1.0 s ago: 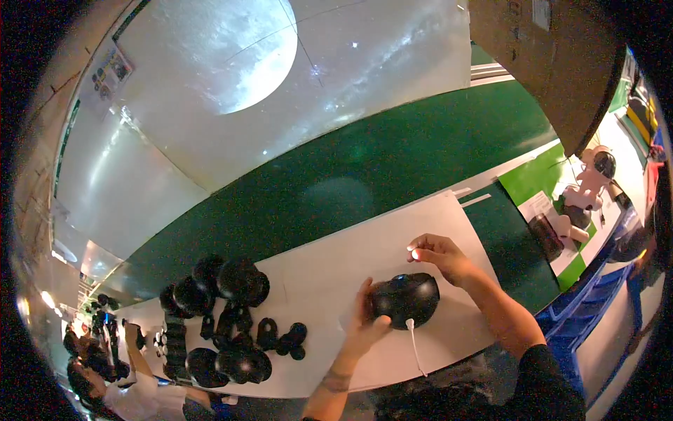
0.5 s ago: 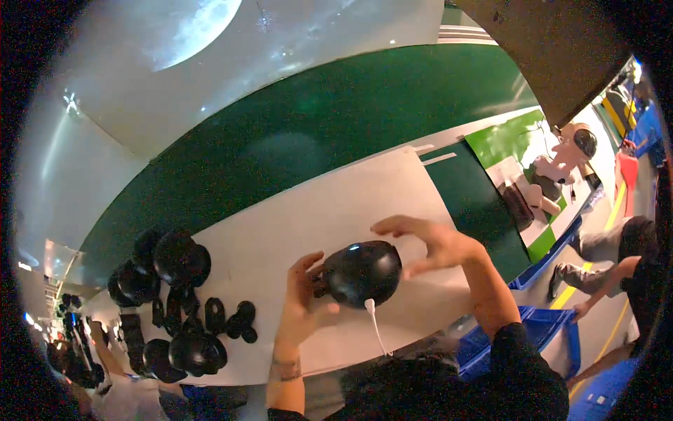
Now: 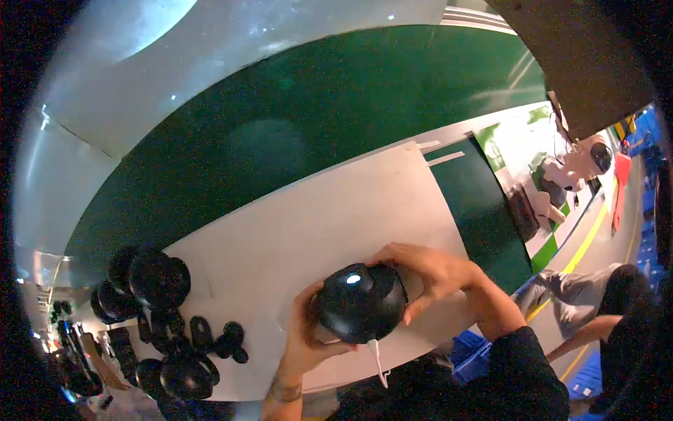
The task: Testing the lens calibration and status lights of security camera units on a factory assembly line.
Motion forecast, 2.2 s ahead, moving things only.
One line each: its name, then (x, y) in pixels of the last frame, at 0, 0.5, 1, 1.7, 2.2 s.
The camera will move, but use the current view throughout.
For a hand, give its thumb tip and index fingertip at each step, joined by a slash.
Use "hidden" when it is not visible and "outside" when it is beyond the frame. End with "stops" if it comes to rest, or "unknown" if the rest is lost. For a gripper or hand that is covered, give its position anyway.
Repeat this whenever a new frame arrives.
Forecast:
black round projector unit: (361, 303) (365, 304) (364, 302) (365, 300) (284, 178)
white power cable: (379, 362) (387, 368) (386, 361) (392, 344) (397, 333)
left hand: (361, 351)/(319, 283) (363, 353)/(323, 286) (361, 347)/(320, 282) (376, 325)/(366, 290) (298, 206)/(260, 150)
right hand: (406, 326)/(372, 263) (409, 325)/(375, 264) (407, 323)/(374, 263) (379, 342)/(379, 340) (380, 307)/(374, 305)

